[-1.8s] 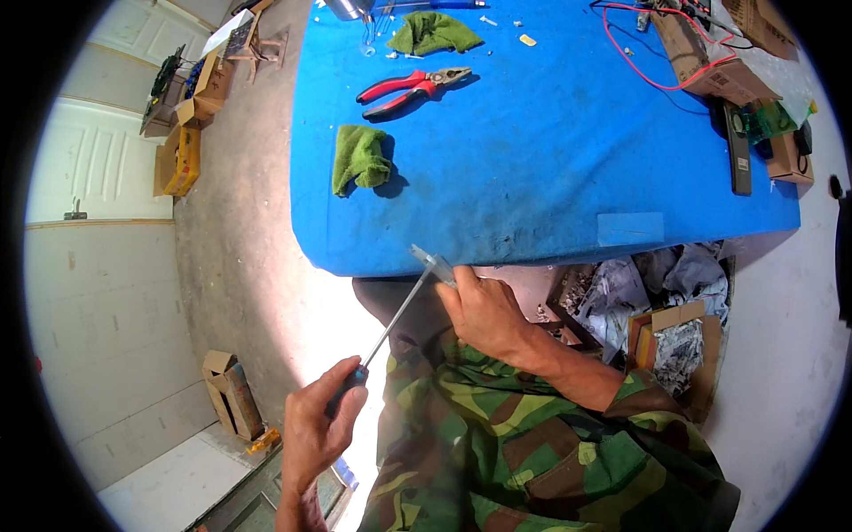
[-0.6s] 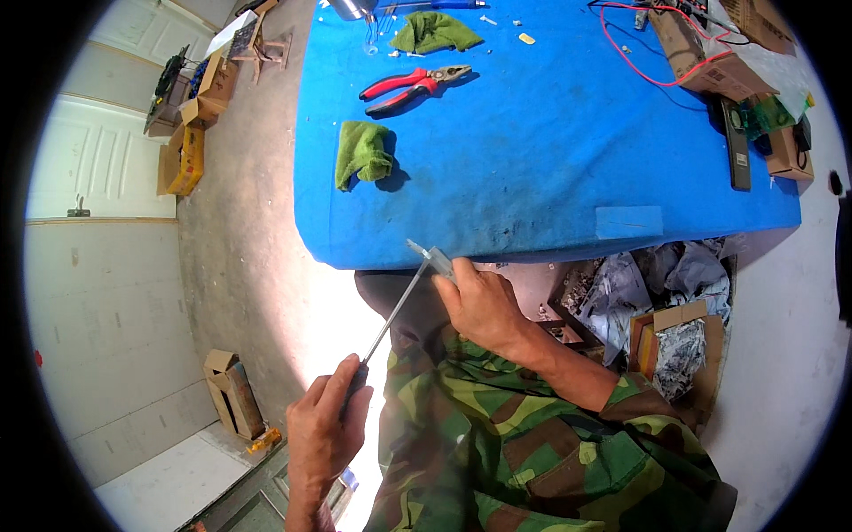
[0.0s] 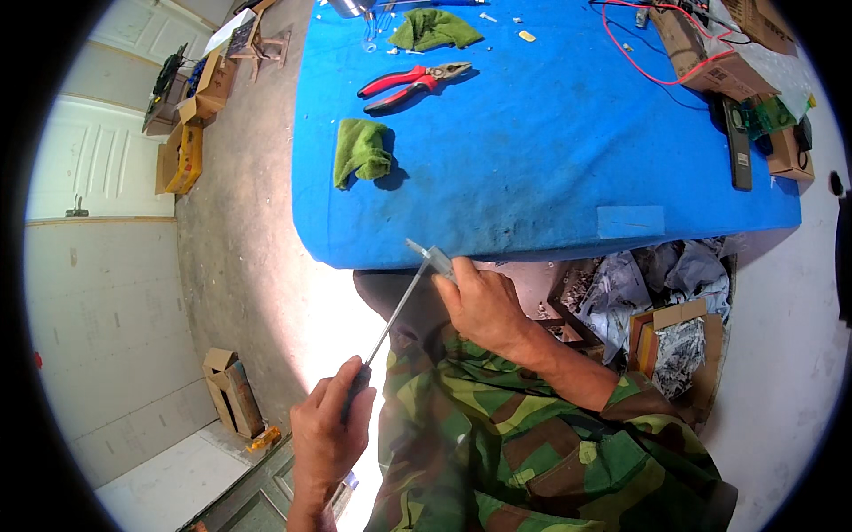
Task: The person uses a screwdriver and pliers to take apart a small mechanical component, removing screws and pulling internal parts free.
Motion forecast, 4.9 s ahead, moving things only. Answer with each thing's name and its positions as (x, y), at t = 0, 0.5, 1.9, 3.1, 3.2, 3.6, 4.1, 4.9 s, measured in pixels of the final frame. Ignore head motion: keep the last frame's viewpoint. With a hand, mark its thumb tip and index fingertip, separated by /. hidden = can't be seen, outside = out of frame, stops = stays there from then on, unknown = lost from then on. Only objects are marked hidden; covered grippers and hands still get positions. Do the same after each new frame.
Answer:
blue-handled screwdriver: (379, 343) (377, 339) (379, 338) (368, 327) stops
left hand: (369, 392)/(358, 361) (363, 391)/(356, 351) (368, 389)/(361, 353) (354, 371)/(348, 340) (353, 367)/(345, 338) (353, 353)/(363, 344) (348, 372)/(345, 339) (357, 357)/(358, 333)
right hand: (439, 282)/(454, 273) (438, 282)/(456, 278) (438, 281)/(458, 278) (439, 279)/(459, 279) (439, 280)/(461, 280) (441, 275)/(461, 275) (439, 277)/(454, 278) (445, 287)/(467, 291)

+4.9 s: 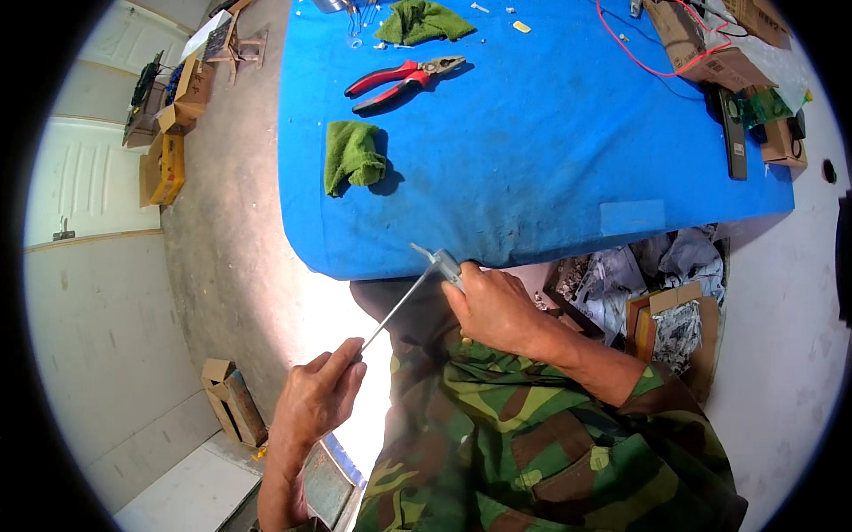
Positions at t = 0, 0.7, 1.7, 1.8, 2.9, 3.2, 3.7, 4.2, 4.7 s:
blue-handled screwdriver: (374, 334) (383, 331) (382, 333) (382, 333) (383, 327) (392, 333) (378, 348) (415, 369) (430, 360)
silver mechanical component body: (449, 267) (452, 263) (452, 264) (453, 264) (456, 270) (456, 266) (476, 262) (489, 269) (488, 265)
left hand: (362, 369)/(361, 345) (366, 351)/(378, 351) (375, 367)/(367, 345) (372, 366)/(365, 345) (367, 345)/(376, 342) (376, 354)/(395, 352) (382, 403)/(363, 368) (407, 415)/(393, 384) (420, 406)/(407, 375)
right hand: (446, 291)/(468, 292) (450, 286)/(470, 287) (448, 284)/(471, 283) (448, 284)/(471, 283) (455, 291)/(477, 290) (453, 287)/(475, 284) (480, 290)/(478, 279) (497, 298)/(482, 287) (492, 294)/(479, 275)

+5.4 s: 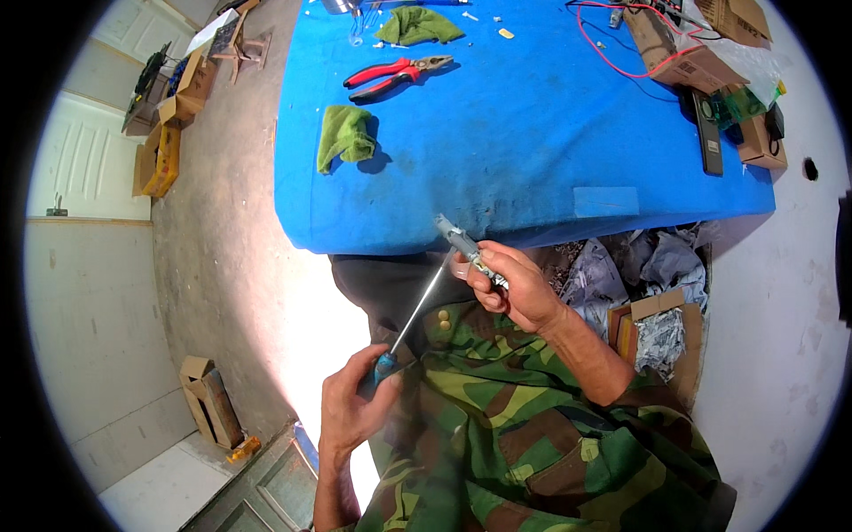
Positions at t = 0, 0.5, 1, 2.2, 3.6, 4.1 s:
blue-handled screwdriver: (405, 331) (404, 331) (399, 334) (403, 324) (384, 310) (377, 310)
silver mechanical component body: (469, 249) (468, 247) (460, 248) (465, 249) (459, 244) (452, 241)
left hand: (394, 380)/(383, 351) (397, 379)/(382, 349) (392, 384)/(379, 355) (393, 374)/(379, 345) (359, 360)/(357, 319) (357, 350)/(351, 332)
right hand: (480, 251)/(459, 259) (476, 251)/(456, 259) (470, 260)/(456, 252) (477, 252)/(457, 251) (458, 264)/(478, 261) (453, 265)/(474, 262)

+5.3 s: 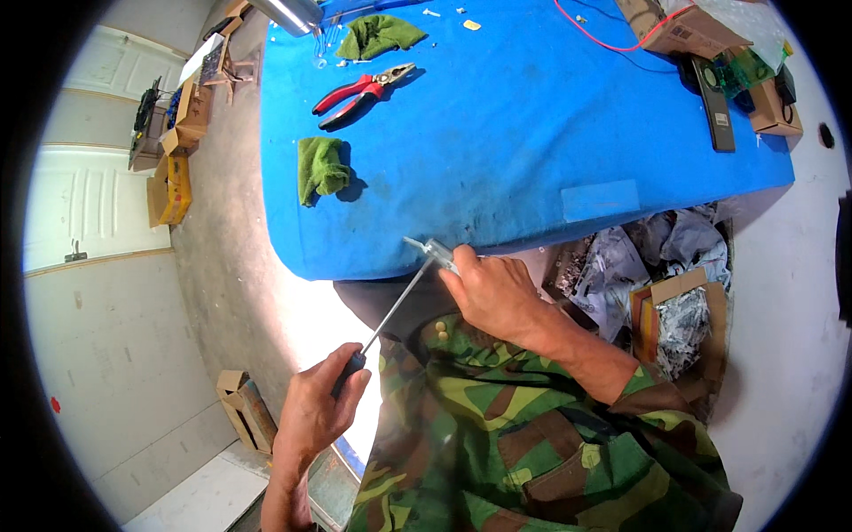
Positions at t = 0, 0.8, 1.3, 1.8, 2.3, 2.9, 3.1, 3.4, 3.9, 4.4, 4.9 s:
blue-handled screwdriver: (377, 332) (381, 337) (383, 333) (386, 333) (392, 329) (395, 343) (377, 341) (396, 343) (413, 342) (416, 339) (417, 335)
silver mechanical component body: (443, 257) (446, 257) (447, 256) (449, 256) (451, 253) (459, 256) (496, 258) (497, 239) (492, 244) (489, 250) (488, 252)
left hand: (366, 374)/(358, 351) (370, 375)/(363, 351) (374, 371)/(364, 347) (377, 368)/(372, 348) (376, 350)/(392, 348) (379, 378)/(378, 358) (367, 383)/(362, 362) (387, 387)/(382, 365) (405, 388)/(395, 364) (409, 384)/(398, 361) (412, 376)/(403, 355)
right hand: (444, 278)/(467, 273) (446, 279)/(470, 275) (447, 275)/(470, 270) (448, 277)/(472, 273) (449, 275)/(471, 272) (473, 264)/(468, 281) (499, 248)/(478, 261) (509, 235)/(490, 227) (497, 252)/(494, 233) (486, 260)/(491, 242) (485, 262)/(491, 246)

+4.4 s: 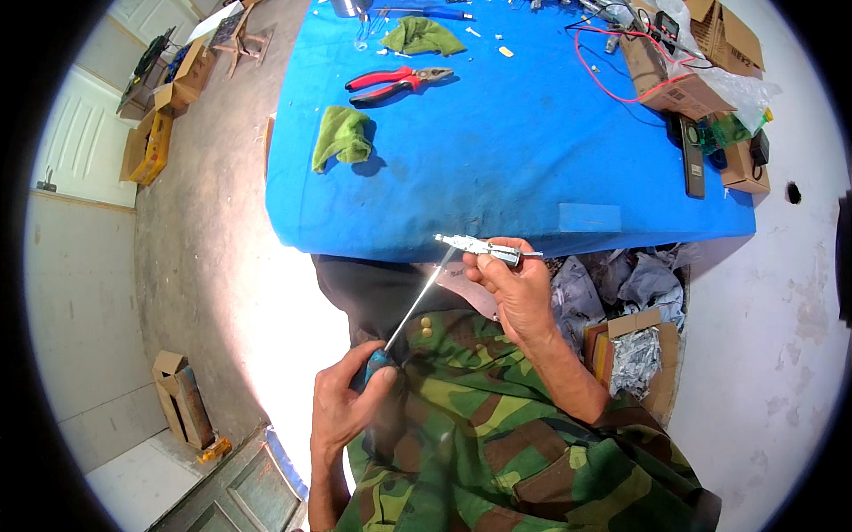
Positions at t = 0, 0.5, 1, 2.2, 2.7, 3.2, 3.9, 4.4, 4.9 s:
blue-handled screwdriver: (401, 327) (403, 323) (405, 321) (404, 311) (383, 303) (384, 271) (409, 310) (421, 315) (408, 303)
left hand: (390, 372)/(377, 349) (395, 363)/(383, 343) (392, 364)/(384, 342) (383, 357)/(376, 328) (361, 344)/(352, 312) (346, 305)/(345, 275) (376, 361)/(371, 327) (395, 367)/(390, 331) (384, 351)/(376, 317)

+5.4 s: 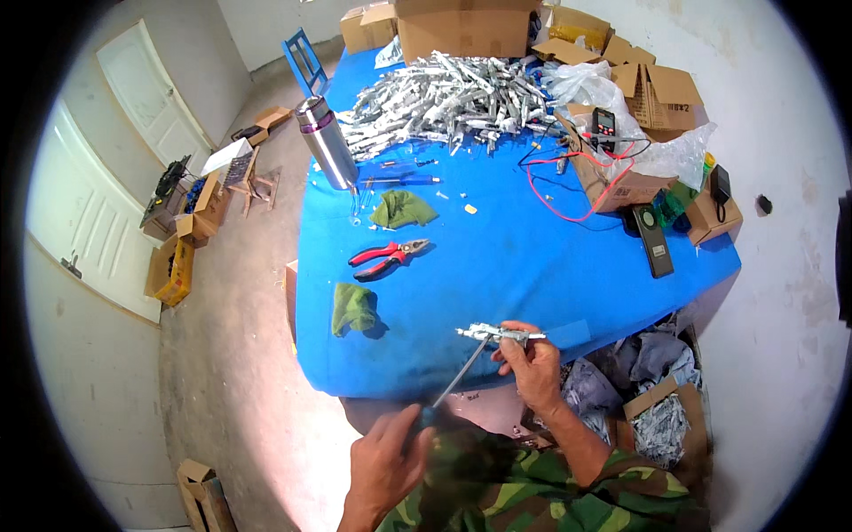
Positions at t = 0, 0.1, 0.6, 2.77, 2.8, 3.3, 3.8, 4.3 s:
blue-handled screwdriver: (446, 391) (446, 383) (406, 337) (433, 266) stops
silver mechanical component body: (498, 334) (500, 319) (502, 257) (465, 265) (466, 265) (471, 259) (468, 255) (439, 254)
thin metal side plate: hidden hidden hidden (454, 260) (454, 260) (438, 271) (411, 285) (378, 265)
left hand: (427, 433)/(416, 409) (432, 420)/(420, 397) (401, 363)/(388, 346) (455, 274)/(455, 277) (454, 274)/(455, 277) (438, 277)/(442, 281) (413, 296)/(415, 294) (375, 254)/(377, 252)
right hand: (502, 341)/(500, 327) (503, 325)/(502, 311) (510, 250)/(504, 244) (468, 261)/(457, 249) (468, 261)/(456, 249) (479, 242)/(459, 235) (479, 238)/(458, 231) (446, 246)/(432, 233)

